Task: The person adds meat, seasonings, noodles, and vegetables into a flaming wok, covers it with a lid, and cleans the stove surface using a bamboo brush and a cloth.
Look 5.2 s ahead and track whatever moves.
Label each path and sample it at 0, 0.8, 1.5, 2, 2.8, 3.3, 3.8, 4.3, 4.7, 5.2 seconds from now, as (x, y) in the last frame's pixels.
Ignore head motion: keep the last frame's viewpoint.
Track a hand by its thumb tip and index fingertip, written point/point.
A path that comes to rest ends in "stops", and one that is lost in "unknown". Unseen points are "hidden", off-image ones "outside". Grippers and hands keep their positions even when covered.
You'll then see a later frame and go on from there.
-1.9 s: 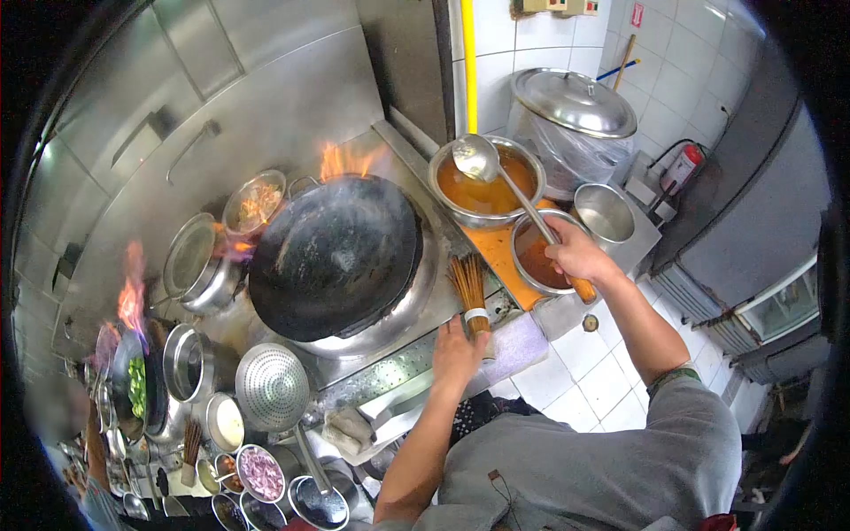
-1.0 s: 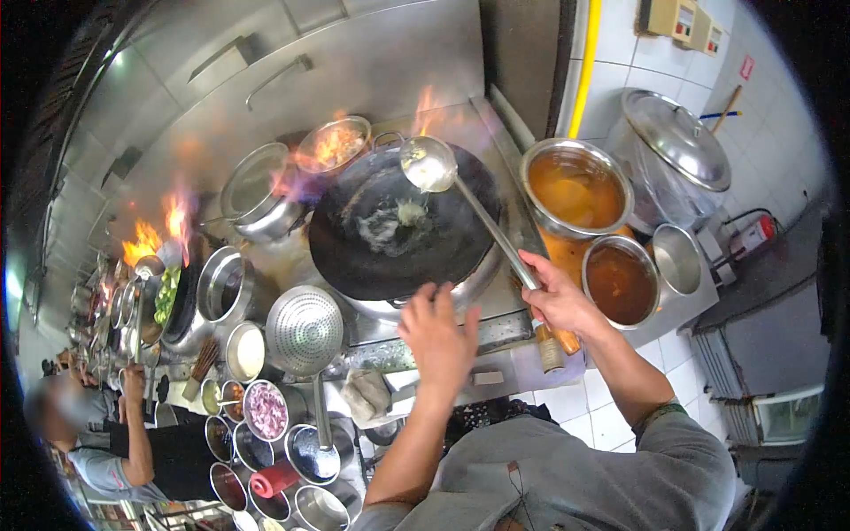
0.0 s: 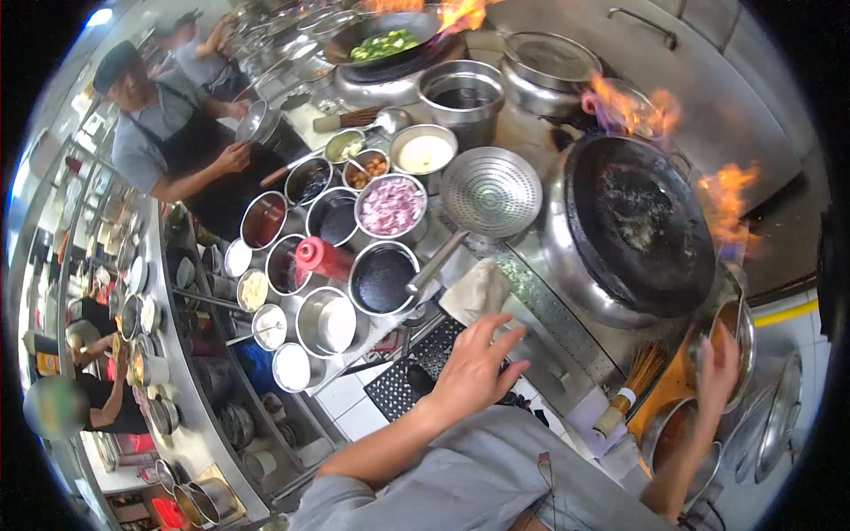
long steel ladle with wooden handle: (738, 312) (738, 312) (738, 312) (738, 312) (738, 312) (738, 312) (738, 312) (738, 312) (727, 345) (682, 278)
handful of chopped red onion: hidden (401, 193) (423, 153) (645, 221) stops
steel meat bowl: hidden hidden hidden hidden (137, 458) (145, 428) (164, 470) (349, 467) (710, 235) (657, 172)
pile of sliced meat: hidden hidden hidden hidden (139, 460) (151, 427) (193, 460) (376, 358) (641, 199) (641, 228)
left hand: (525, 366)/(521, 329) (296, 399)/(285, 385) (326, 423)/(317, 411) (326, 420)/(319, 407) (245, 520)/(238, 515) outside/(265, 530) (196, 500)/(203, 482) (341, 416)/(349, 380) (634, 210)/(649, 162) (605, 173)/(596, 134)
right hand: (707, 344)/(721, 323) (369, 196)/(369, 187) (408, 132)/(406, 137) (630, 154)/(641, 155) (144, 315)/(149, 301) (154, 409)/(164, 412) (191, 436)/(197, 433) (583, 408)/(607, 384) (721, 411)/(732, 403) (693, 369)/(701, 352)

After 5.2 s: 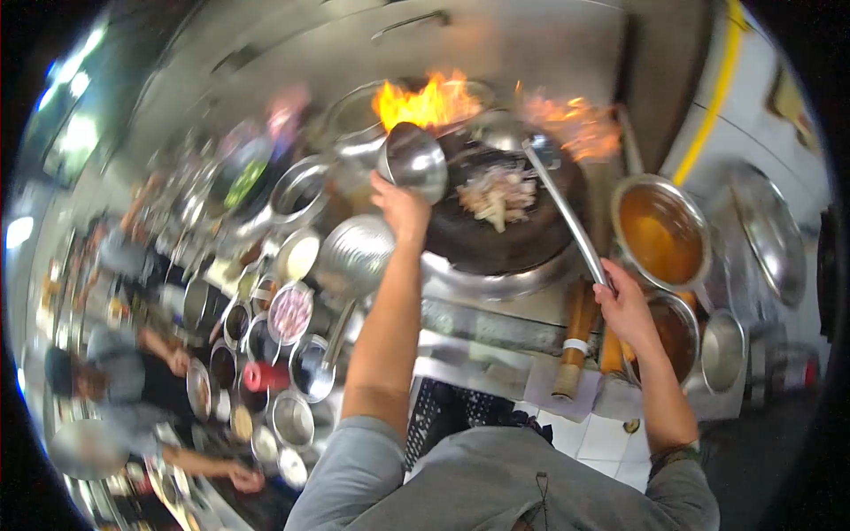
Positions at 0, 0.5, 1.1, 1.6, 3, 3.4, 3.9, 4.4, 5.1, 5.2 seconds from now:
long steel ladle with wooden handle: (560, 210) (320, 342) (288, 418) (288, 417) (686, 315) (713, 435) (720, 424) (711, 403) (559, 257) (589, 266)
large black wok: (502, 202) (502, 202) (502, 202) (502, 202) (480, 229) (489, 196) (493, 198) (493, 198) (489, 199) (487, 206)
steel meat bowl: (413, 165) (216, 443) outside outside hidden hidden hidden hidden hidden hidden
pile of sliced meat: (495, 199) (495, 199) (495, 199) (495, 199) (489, 223) (487, 217) (492, 208) (492, 208) (488, 215) (487, 215)
left hand: (405, 190)/(377, 168) (248, 458)/(249, 448) outside outside (469, 339)/(463, 338) (479, 279)/(468, 283) (448, 297)/(447, 270) (422, 314)/(417, 288) (471, 291)/(462, 286) (466, 299)/(458, 297)
right hand: (599, 284)/(600, 262) (352, 432)/(333, 394) (289, 483)/(284, 457) (280, 472)/(280, 450) (666, 443)/(678, 394) (682, 480)/(700, 462) (724, 459)/(721, 459) (711, 475)/(697, 469) (550, 359)/(572, 316) (567, 374)/(594, 335)

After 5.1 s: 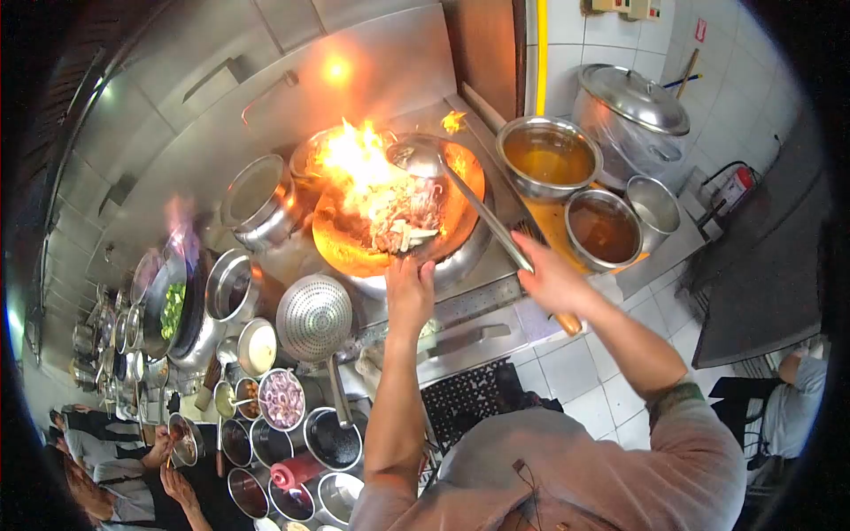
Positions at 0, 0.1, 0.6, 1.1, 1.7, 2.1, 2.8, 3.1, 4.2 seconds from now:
long steel ladle with wooden handle: (481, 212) (509, 200) (699, 251) (697, 240) (708, 234) (598, 197) (481, 159) (353, 273) (286, 469)
left hand: (432, 268)/(423, 270) (434, 270)/(426, 275) (434, 258)/(424, 270) (437, 252)/(424, 266) (438, 256)/(428, 260) (440, 251)/(429, 257) (432, 280)/(401, 255) (383, 455)/(348, 443) outside
right hand: (527, 274)/(521, 234) (548, 274)/(546, 231) (702, 295)/(707, 277) (707, 263)/(704, 262) (733, 258)/(730, 265) (669, 233)/(652, 233) (544, 218)/(529, 182) (453, 317)/(422, 286) (335, 490)/(322, 469)

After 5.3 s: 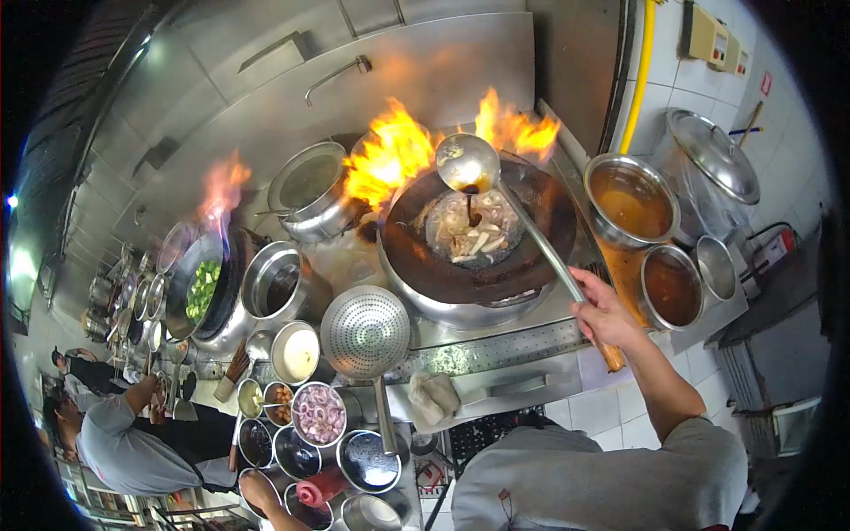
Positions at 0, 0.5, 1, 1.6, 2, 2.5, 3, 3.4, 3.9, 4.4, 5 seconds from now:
long steel ladle with wooden handle: (534, 232) (381, 395) (297, 462) (277, 471) (390, 323) (554, 239) (529, 229) (374, 400) (324, 515) outside outside
small steel sauce ladle: hidden hidden (258, 483) (262, 460) hidden hidden hidden hidden (268, 489) stops
left hand: (251, 474)/(253, 479) (240, 481)/(246, 485) (262, 477)/(270, 474) (255, 485)/(268, 484) (264, 520)/(262, 515) outside outside outside outside outside outside
right hand: (574, 309)/(566, 273) (485, 441)/(463, 407) (357, 489)/(336, 464) (317, 482)/(306, 469) (481, 390)/(462, 345) (599, 275)/(580, 249) (584, 272)/(566, 244) (490, 444)/(469, 398) outside/(399, 522) outside outside

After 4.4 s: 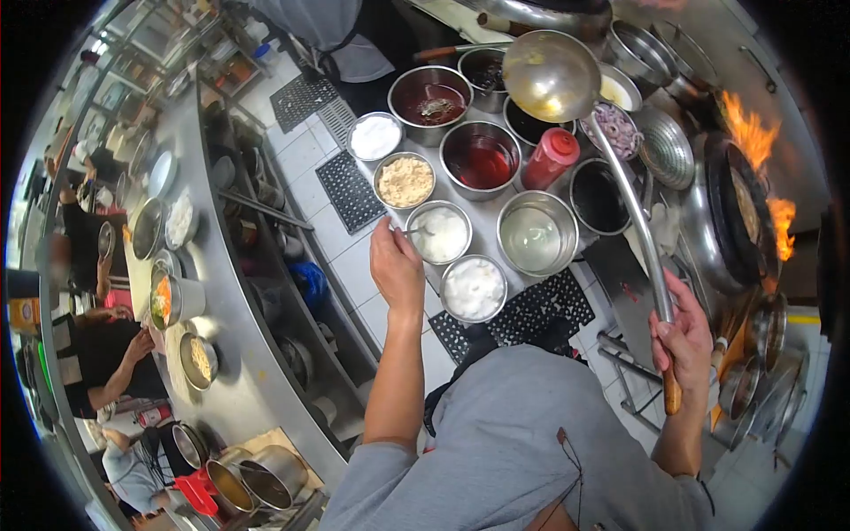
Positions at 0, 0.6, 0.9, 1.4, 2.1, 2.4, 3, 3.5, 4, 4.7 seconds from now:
long steel ladle with wooden handle: (631, 206) (581, 210) (578, 221) (560, 244) (577, 263) (599, 279) (631, 303) (635, 315) (790, 268) (778, 278)
red squeeze bottle: (550, 158) (550, 158) (550, 158) (550, 158) (550, 158) (550, 158) (550, 158) (550, 158) (550, 158) (668, 142)
small steel seasoning spoon: (414, 231) (389, 176) (395, 176) (380, 183) (421, 240) (414, 245) (473, 297) (449, 269) hidden hidden
left hand: (398, 229)/(387, 215) (369, 172)/(365, 178) (372, 171)/(367, 177) (339, 189)/(337, 194) (392, 242)/(392, 247) (370, 260)/(370, 263) (443, 303)/(441, 308) (416, 291)/(412, 295) (562, 192)/(520, 159) (690, 151)/(657, 90)
right hand: (659, 328)/(664, 272) (624, 332)/(627, 276) (616, 336)/(619, 282) (617, 351)/(613, 297) (634, 370)/(627, 316) (662, 380)/(654, 330) (691, 379)/(678, 335) (696, 385)/(678, 348) (780, 326)/(784, 299) (773, 309)/(773, 295)

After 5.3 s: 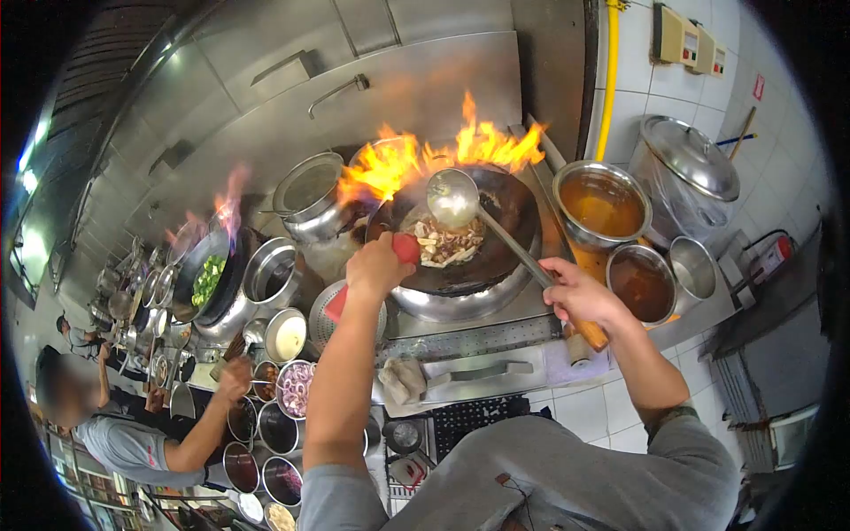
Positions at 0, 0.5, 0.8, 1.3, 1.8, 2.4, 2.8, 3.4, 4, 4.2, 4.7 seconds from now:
long steel ladle with wooden handle: (511, 248) (540, 244) (546, 240) (517, 225) (418, 390) (385, 470) (378, 459) (503, 233) (538, 221) hidden hidden
pile of sliced meat: (445, 240) (445, 240) (445, 240) (445, 240) (445, 240) (445, 240) (445, 240) (445, 240) (437, 240) (388, 327) hidden
red squeeze bottle: (372, 272) (384, 259) (386, 258) (364, 291) (270, 459) (293, 462) stops
left hand: (411, 268)/(388, 249) (423, 230)/(419, 232) (425, 227)/(420, 233) (381, 261)/(348, 247) (268, 451)/(243, 466) (283, 504)/(259, 508) outside (420, 399)/(383, 376) (490, 292)/(477, 278) (419, 383)/(375, 362) outside
right hand: (546, 296)/(536, 269) (578, 286)/(564, 266) (580, 274)/(567, 260) (561, 264)/(548, 235) (504, 414)/(477, 391) (450, 496)/(425, 471) (464, 478)/(436, 458) (540, 271)/(527, 238) (579, 255)/(567, 234) (621, 237)/(612, 215) (479, 336)/(468, 307)

